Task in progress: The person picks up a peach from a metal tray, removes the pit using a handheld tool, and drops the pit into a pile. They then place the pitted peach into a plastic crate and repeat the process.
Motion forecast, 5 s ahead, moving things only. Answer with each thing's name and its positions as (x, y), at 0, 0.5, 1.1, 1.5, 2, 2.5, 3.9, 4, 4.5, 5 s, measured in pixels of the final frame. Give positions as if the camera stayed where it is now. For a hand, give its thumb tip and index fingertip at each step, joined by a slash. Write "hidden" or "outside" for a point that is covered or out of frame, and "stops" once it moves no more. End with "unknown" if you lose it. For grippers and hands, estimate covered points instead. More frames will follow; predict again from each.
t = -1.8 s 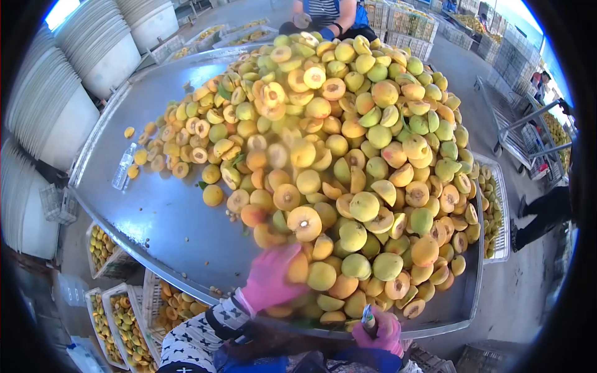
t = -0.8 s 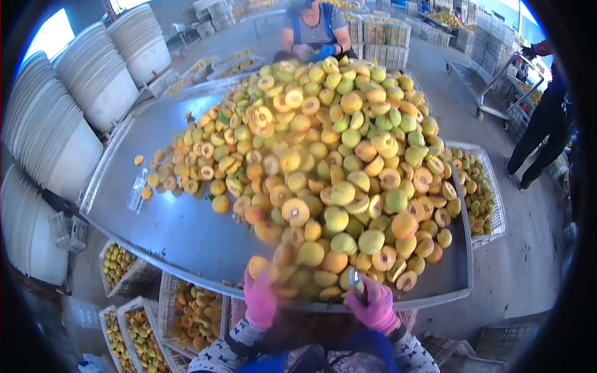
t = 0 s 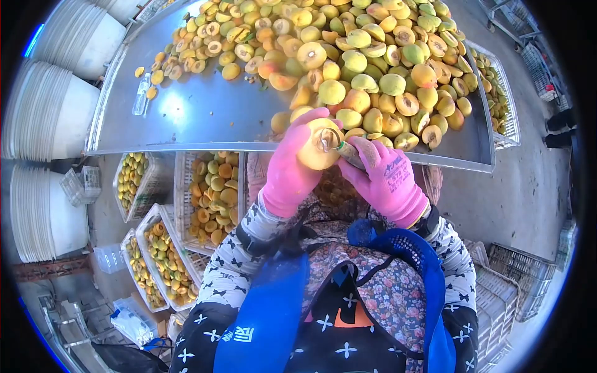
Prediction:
metal pitting tool: (347, 152) (343, 170) (336, 177) (333, 176) (330, 173) (330, 178) (329, 167) (334, 166) (325, 173) (328, 180)
yellow peach half: (319, 144) (323, 153) (327, 157) (327, 156) (325, 147) (326, 152) (318, 147) (318, 150) (323, 148) (323, 146)
left hand: (302, 126)/(325, 111) (315, 138)/(323, 128) (317, 127)/(326, 133) (314, 127)/(326, 131) (313, 128)/(317, 126) (317, 128)/(322, 128) (303, 131)/(313, 122) (306, 130)/(318, 123) (307, 122)/(317, 126) (322, 126)/(324, 126)
right hand: (343, 166)/(353, 143) (336, 193)/(346, 182) (330, 199)/(334, 192) (328, 189)/(335, 181) (321, 195)/(324, 190) (320, 202)/(323, 198) (329, 182)/(333, 174) (331, 189)/(334, 182) (322, 191)/(323, 178) (320, 206)/(319, 203)

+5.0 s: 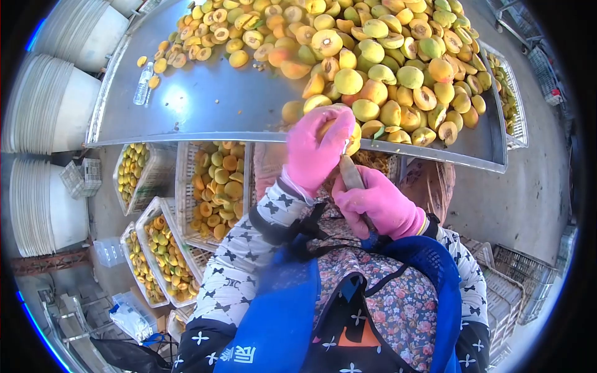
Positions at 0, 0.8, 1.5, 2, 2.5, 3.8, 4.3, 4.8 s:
metal pitting tool: (350, 173) (363, 207) (381, 183) (380, 177) (345, 145) (359, 142) (360, 149) (356, 171)
yellow peach half: (345, 136) (295, 160) hidden hidden hidden hidden hidden hidden
yellow peach half: (294, 112) (294, 112) (276, 107) (261, 102) (323, 132) (334, 122) (339, 139) (341, 139)
left hand: (346, 114)/(346, 115) (285, 143)/(289, 137) (293, 122)/(295, 98) (264, 98)/(263, 85) (304, 110)/(335, 91) (324, 116)/(334, 94) (350, 141)/(345, 108) (333, 116)/(340, 110)
right hand: (342, 202)/(339, 199) (360, 229)/(360, 218) (372, 200)/(374, 193) (371, 199)/(373, 187) (343, 166)/(352, 143) (358, 160)/(366, 140) (362, 161)/(371, 150) (350, 186)/(356, 165)

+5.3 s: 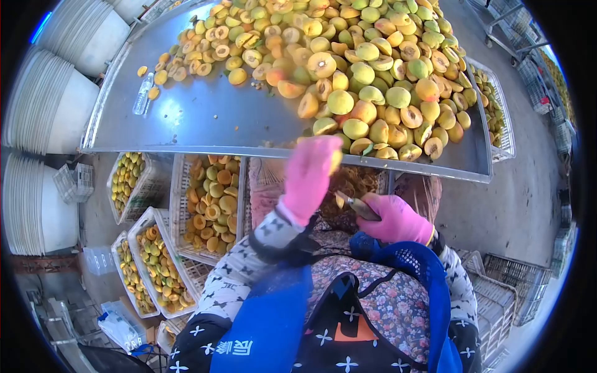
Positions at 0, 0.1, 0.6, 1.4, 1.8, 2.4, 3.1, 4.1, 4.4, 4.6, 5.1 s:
metal pitting tool: (361, 208) (375, 211) (400, 177) (376, 170) (357, 135) (360, 152) (352, 180) (367, 217) (368, 211) (377, 208) (349, 150)
yellow peach half: (332, 160) (292, 169) hidden hidden hidden hidden hidden hidden hidden hidden hidden
yellow peach half: (311, 144) (311, 144) (312, 142) (315, 138) (337, 139) (338, 136) (344, 167) hidden hidden hidden hidden
orange-yellow peach half: (309, 105) (309, 105) (309, 105) (309, 105) (309, 105) (309, 105) (309, 105) (309, 105) (308, 104) (307, 114) (324, 126)
left hand: (326, 143)/(333, 143) (285, 156)/(293, 152) (331, 154)/(330, 146) (316, 144)/(307, 124) (338, 149)/(333, 127) (351, 145)/(347, 116) (344, 136)/(351, 146) (243, 170)/(239, 158) (301, 104)/(298, 88) (303, 117)/(311, 96) (322, 116)/(331, 99)
right hand: (362, 220)/(368, 213) (378, 220)/(381, 209) (392, 186)/(398, 174) (368, 186)/(373, 172) (353, 149)/(359, 126) (357, 166)/(366, 152) (351, 196)/(357, 182) (372, 229)/(377, 216) (368, 225)/(376, 215) (375, 222)/(381, 211) (345, 165)/(354, 145)

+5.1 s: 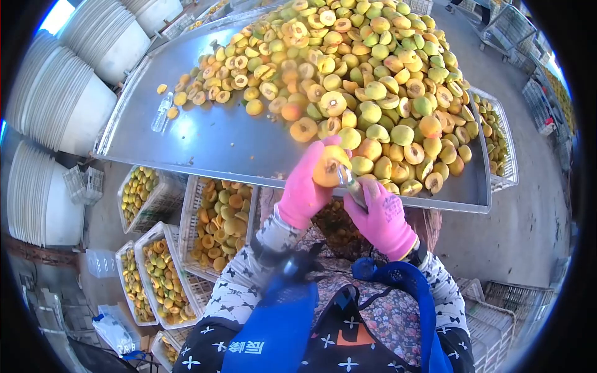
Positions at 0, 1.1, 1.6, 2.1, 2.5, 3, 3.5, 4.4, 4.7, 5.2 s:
metal pitting tool: (353, 186) (361, 213) (366, 244) (383, 238) (367, 232) (376, 233) (473, 180) (407, 210) (356, 201) (350, 206)
orange-yellow peach half: (331, 166) (357, 192) (323, 210) hidden hidden hidden hidden hidden hidden hidden
orange blushed peach half: (303, 130) (303, 130) (303, 130) (303, 128) (293, 139) (297, 173) (315, 190) (322, 185) (325, 190) (327, 195)
left hand: (330, 157)/(339, 141) (357, 167)/(366, 174) (326, 195)/(330, 191) (304, 132)/(288, 124) (289, 143)/(289, 128) (288, 171)/(292, 155) (303, 183)/(314, 168) (309, 176)/(319, 163) (318, 184)/(325, 166) (336, 190)/(330, 167)
right hand: (348, 200)/(357, 182) (353, 236)/(354, 235) (365, 264)/(358, 259) (382, 250)/(390, 239) (368, 244)/(370, 234) (371, 241)/(380, 230) (468, 184)/(472, 181) (398, 219)/(409, 210) (350, 214)/(359, 198) (347, 215)/(356, 201)

